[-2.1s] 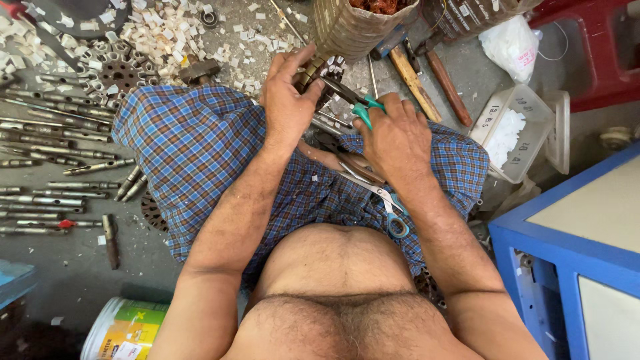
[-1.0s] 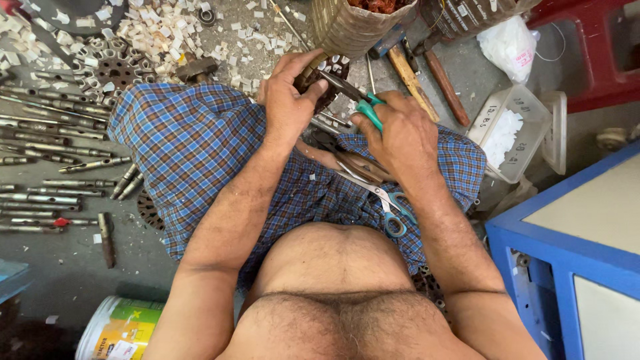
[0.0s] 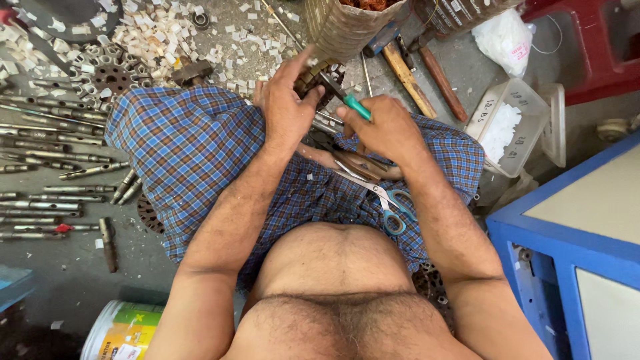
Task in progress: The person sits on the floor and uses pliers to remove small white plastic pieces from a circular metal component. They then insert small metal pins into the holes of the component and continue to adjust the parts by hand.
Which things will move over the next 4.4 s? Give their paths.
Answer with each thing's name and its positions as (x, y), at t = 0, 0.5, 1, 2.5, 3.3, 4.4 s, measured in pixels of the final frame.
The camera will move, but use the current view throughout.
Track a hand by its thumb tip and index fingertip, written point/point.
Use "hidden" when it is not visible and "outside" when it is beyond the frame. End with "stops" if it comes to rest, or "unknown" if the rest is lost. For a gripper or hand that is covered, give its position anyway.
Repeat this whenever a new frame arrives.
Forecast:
green-handled pliers: (349, 101) (361, 102) (356, 105) (358, 104) stops
left hand: (324, 91)/(313, 49) (321, 89)/(312, 60) (325, 86)/(318, 58) (327, 89)/(323, 65) (324, 88)/(314, 56) (323, 93)/(309, 54)
right hand: (340, 113)/(351, 132) (355, 124)/(370, 114) (351, 119)/(368, 124) (348, 116)/(363, 128) (352, 121)/(372, 125) (357, 123)/(374, 126)

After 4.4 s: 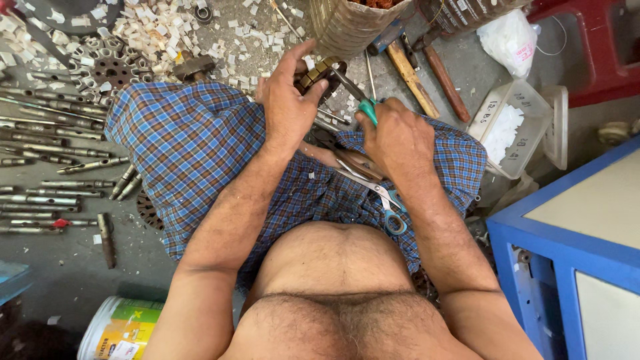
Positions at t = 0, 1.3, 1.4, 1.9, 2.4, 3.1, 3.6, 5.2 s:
green-handled pliers: (364, 103) (369, 108) (370, 108) (367, 106) (397, 84) (400, 86) (360, 131) (348, 95)
brown slotted metal disc with yellow rim: (320, 77) (324, 79) (328, 78) (333, 81) (345, 92) (358, 94) (328, 118) outside
left hand: (325, 88)/(311, 47) (333, 85)/(316, 42) (333, 93)/(323, 53) (339, 95)/(335, 63) (336, 83)/(332, 53) (342, 72)/(319, 61) (300, 118)/(297, 93) outside
right hand: (359, 120)/(377, 123) (363, 122)/(376, 132) (362, 122)/(370, 134) (360, 116)/(369, 130) (381, 95)/(379, 105) (377, 104)/(382, 93) (339, 163)/(359, 134) (346, 111)/(360, 102)

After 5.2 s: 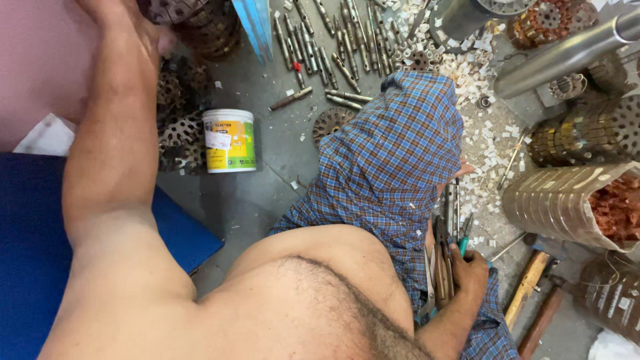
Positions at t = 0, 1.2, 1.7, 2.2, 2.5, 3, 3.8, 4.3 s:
silver slotted metal disc with white inserts: (418, 59) (418, 59) (418, 59) (409, 54) (426, 46) (505, 146) (480, 207) (480, 210)
left hand: outside (223, 53)/(213, 47) (308, 105)/(299, 96) (406, 50)/(393, 32) (426, 50)/(423, 22) (496, 144)/(512, 115) (487, 195)/(484, 195) (480, 202)/(488, 197)
right hand: (452, 246)/(463, 254) (447, 239)/(461, 247) (446, 236)/(462, 237) (476, 242)/(480, 249) (468, 242)/(476, 244) (483, 247)/(497, 245) (482, 212)/(497, 210) (490, 215)/(490, 213)

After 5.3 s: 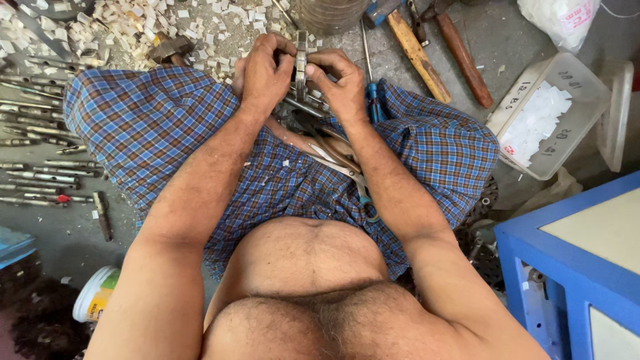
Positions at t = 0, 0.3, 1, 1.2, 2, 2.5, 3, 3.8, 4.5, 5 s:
silver slotted metal disc with white inserts: (301, 67) (302, 66) (311, 65) (311, 67) (306, 66) (304, 59) (308, 60) (309, 56) (306, 71) (307, 72)
left hand: (287, 57)/(290, 52) (289, 66)/(291, 55) (305, 61)/(301, 53) (303, 66)/(300, 58) (297, 69)/(301, 51) (295, 64)/(298, 48) (302, 71)/(302, 56) (288, 49)/(286, 45) (302, 61)/(305, 50) (303, 61)/(303, 56)
right hand: (307, 68)/(309, 60) (309, 62)/(313, 60) (315, 66)/(317, 60) (317, 65)/(318, 64) (320, 67)/(320, 59) (309, 68)/(312, 58) (315, 67)/(318, 63) (302, 80)/(318, 64) (318, 63)/(318, 61) (316, 68)/(315, 68)

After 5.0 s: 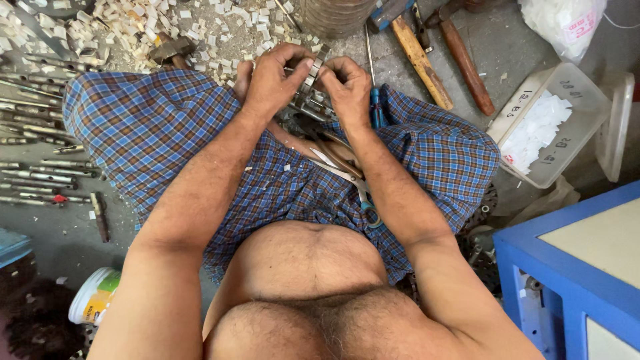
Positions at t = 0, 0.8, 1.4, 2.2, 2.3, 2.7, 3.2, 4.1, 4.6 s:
left hand: (309, 61)/(309, 56) (292, 51)/(292, 48) (305, 64)/(305, 53) (311, 62)/(313, 45) (313, 67)/(314, 47) (315, 80)/(317, 54) (312, 71)/(315, 54) (309, 69)/(309, 61) (302, 56)/(297, 43)
right hand: (321, 68)/(321, 69) (321, 71)/(323, 65) (321, 79)/(320, 70) (325, 64)/(326, 59) (328, 62)/(327, 57) (329, 62)/(326, 62) (321, 78)/(325, 66) (329, 76)/(330, 68) (325, 70)/(325, 62)

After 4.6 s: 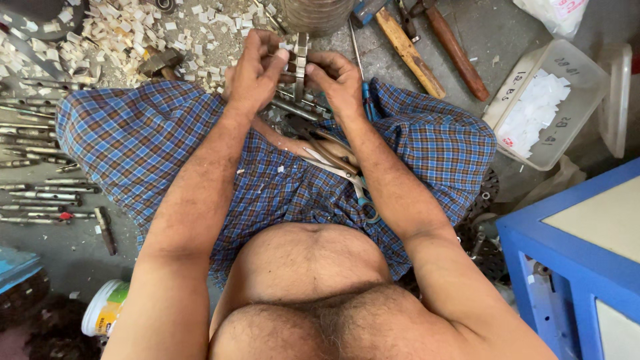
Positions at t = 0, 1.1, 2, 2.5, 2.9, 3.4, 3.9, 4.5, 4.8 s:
left hand: (285, 56)/(279, 43) (284, 61)/(290, 52) (292, 57)/(291, 53) (292, 54)/(287, 53) (287, 57)/(286, 54) (296, 67)/(296, 58) (290, 64)/(287, 59) (290, 64)/(293, 50) (289, 66)/(293, 52)
right hand: (310, 68)/(309, 60) (308, 70)/(309, 60) (304, 60)/(307, 58) (294, 78)/(303, 59) (308, 71)/(311, 64) (311, 62)/(312, 62) (303, 79)/(304, 65) (306, 73)/(307, 67) (299, 80)/(301, 67)

